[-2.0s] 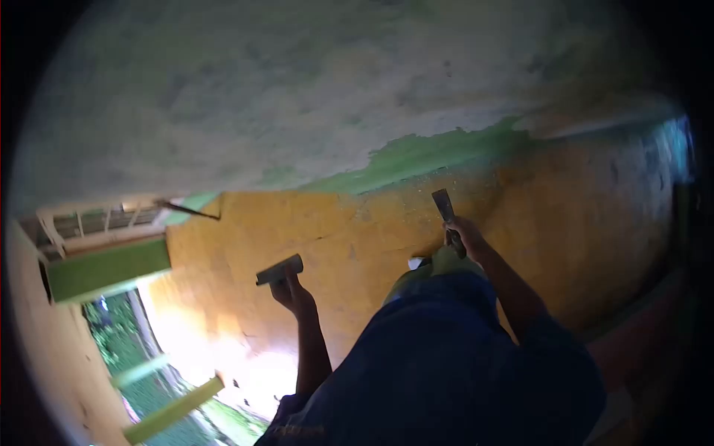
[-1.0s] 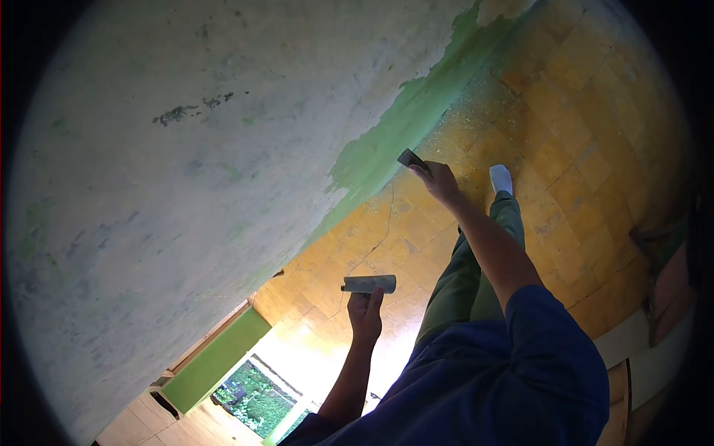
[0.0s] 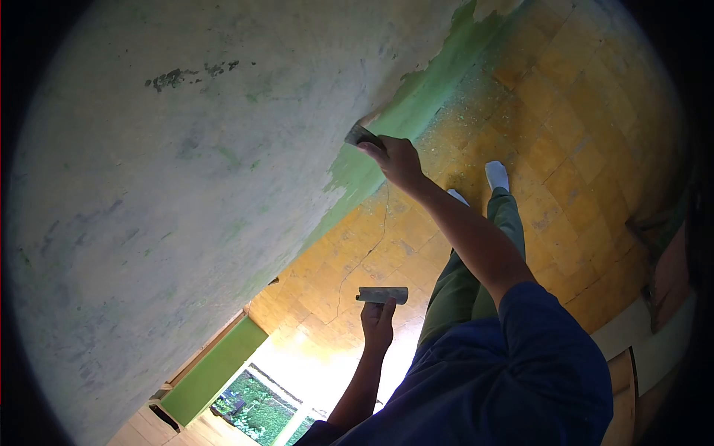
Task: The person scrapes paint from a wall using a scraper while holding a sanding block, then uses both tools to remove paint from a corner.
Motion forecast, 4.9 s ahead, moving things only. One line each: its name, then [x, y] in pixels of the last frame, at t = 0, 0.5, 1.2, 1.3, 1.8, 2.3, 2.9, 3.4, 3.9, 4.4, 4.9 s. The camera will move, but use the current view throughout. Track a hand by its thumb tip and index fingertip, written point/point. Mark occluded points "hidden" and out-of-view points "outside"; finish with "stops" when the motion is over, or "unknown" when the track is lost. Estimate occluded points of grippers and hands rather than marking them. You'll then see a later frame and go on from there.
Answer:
metal paint scraper: [364, 138] [369, 141] [388, 151] [369, 139] [371, 142] [380, 150] [388, 144] [362, 136] [369, 144] [359, 148] [378, 149]
right hand: [369, 152]/[386, 159] [369, 149]/[383, 157] [385, 158]/[400, 168] [370, 147]/[387, 158] [371, 151]/[386, 159] [376, 158]/[394, 167] [385, 153]/[404, 165] [363, 146]/[382, 156] [369, 154]/[388, 163] [359, 158]/[376, 164] [375, 157]/[394, 167]

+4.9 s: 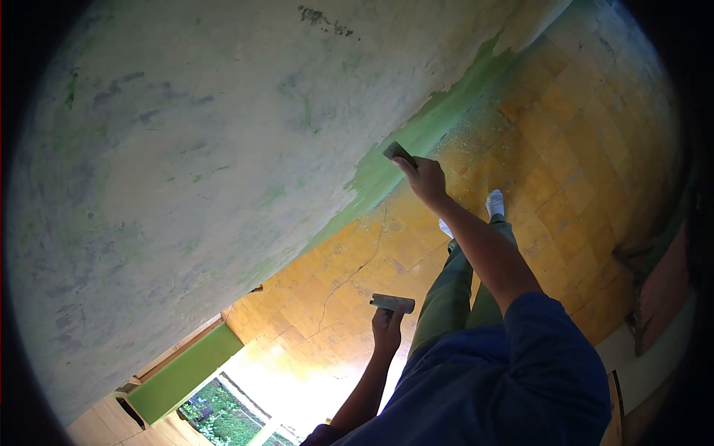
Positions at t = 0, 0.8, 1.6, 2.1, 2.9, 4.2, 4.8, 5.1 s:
metal paint scraper: [399, 155] [391, 150] [386, 146] [386, 160] [377, 153] [383, 157] [395, 171] [381, 160]
left hand: [401, 307]/[400, 303] [397, 304]/[397, 302] [399, 304]/[399, 301] [404, 307]/[405, 303] [400, 308]/[400, 304] [397, 300]/[397, 298] [394, 296]/[395, 293] [390, 297]/[392, 295]
right hand: [397, 161]/[410, 174] [390, 155]/[404, 169] [384, 152]/[396, 162] [385, 165]/[399, 176] [376, 160]/[387, 170] [382, 163]/[397, 178] [392, 175]/[406, 185] [378, 168]/[391, 177]

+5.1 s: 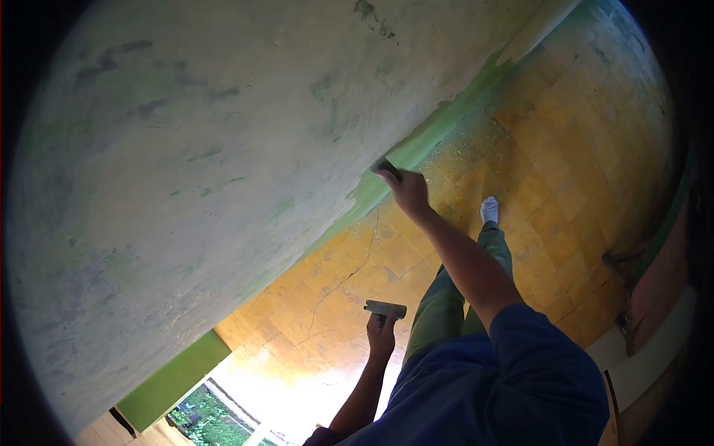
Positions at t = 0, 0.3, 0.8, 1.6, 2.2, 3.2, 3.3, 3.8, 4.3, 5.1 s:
metal paint scraper: [386, 169] [404, 190] [408, 184] [395, 179] [400, 190] [372, 176] [388, 183] [396, 194] [394, 178] [376, 180]
grey sanding block: [385, 309] [387, 308] [387, 309] [388, 308] [385, 309] [387, 313] [388, 316] [387, 318] [390, 323] [397, 329]
left hand: [394, 311]/[395, 308] [395, 310]/[396, 308] [395, 310]/[395, 307] [396, 309]/[396, 307] [393, 310]/[394, 307] [396, 315]/[397, 312] [395, 318]/[396, 314] [394, 320]/[395, 317] [398, 324]/[399, 320] [403, 328]/[405, 326]
right hand: [384, 177]/[395, 187] [399, 192]/[410, 202] [401, 185]/[415, 196] [391, 184]/[404, 194] [392, 187]/[403, 195] [371, 184]/[383, 195] [384, 190]/[395, 199] [391, 197]/[401, 206] [387, 177]/[402, 194] [370, 184]/[379, 186]

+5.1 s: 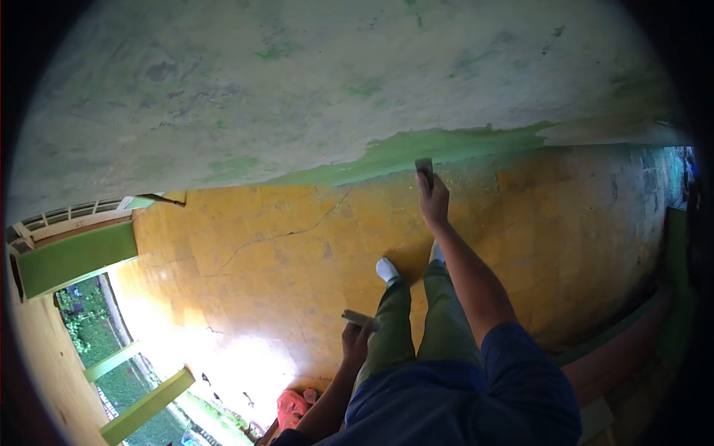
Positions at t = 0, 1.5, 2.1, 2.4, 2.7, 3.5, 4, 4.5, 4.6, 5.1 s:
metal paint scraper: [425, 171] [418, 137] [419, 152] [425, 146] [418, 133] [415, 134] [413, 136] [412, 149] [403, 143] [402, 126]
grey sanding block: [360, 320] [341, 311] [344, 308] [345, 307] [346, 306] [345, 302] [341, 301] [342, 298] [341, 298] [335, 299]
left hand: [369, 322]/[370, 321] [347, 312]/[348, 311] [350, 308]/[350, 308] [351, 309]/[352, 309] [351, 308]/[352, 307] [352, 304]/[353, 303] [347, 302]/[348, 300] [348, 299]/[348, 299] [347, 299]/[348, 298] [341, 300]/[342, 299]
right hand: [420, 170]/[423, 177] [411, 142]/[414, 149] [413, 152]/[417, 160] [419, 149]/[423, 157] [411, 138]/[416, 144] [409, 139]/[411, 141] [405, 143]/[406, 148] [405, 147]/[409, 153] [398, 143]/[403, 147] [394, 133]/[396, 135]

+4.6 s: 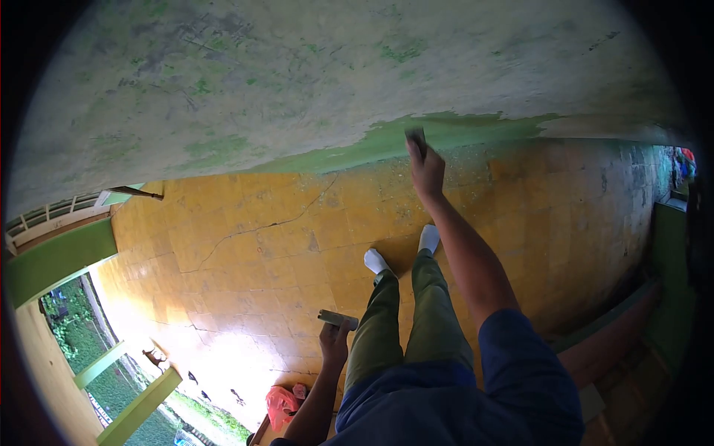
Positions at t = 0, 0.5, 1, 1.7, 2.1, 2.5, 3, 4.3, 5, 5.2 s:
metal paint scraper: [416, 139] [417, 120] [417, 135] [406, 126] [410, 125] [413, 127] [415, 128] [416, 144] [434, 127] [425, 141]
right hand: [411, 139]/[414, 145] [408, 127]/[408, 130] [408, 141]/[408, 148] [398, 135]/[399, 138] [402, 135]/[403, 143] [405, 135]/[405, 146] [408, 133]/[408, 145] [410, 140]/[411, 151] [425, 131]/[424, 144] [420, 136]/[422, 150]

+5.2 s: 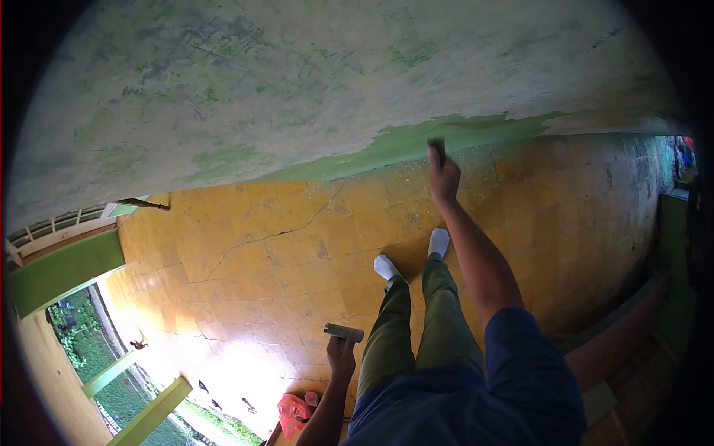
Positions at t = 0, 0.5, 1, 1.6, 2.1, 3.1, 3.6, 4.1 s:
metal paint scraper: [437, 151] [439, 127] [447, 133] [446, 150] [436, 119] [455, 136] [447, 147] [442, 123]
right hand: [432, 145]/[434, 160] [433, 133]/[434, 148] [441, 136]/[441, 154] [441, 143]/[441, 157] [430, 128]/[429, 139] [450, 135]/[448, 153] [442, 139]/[441, 156] [434, 129]/[434, 144]

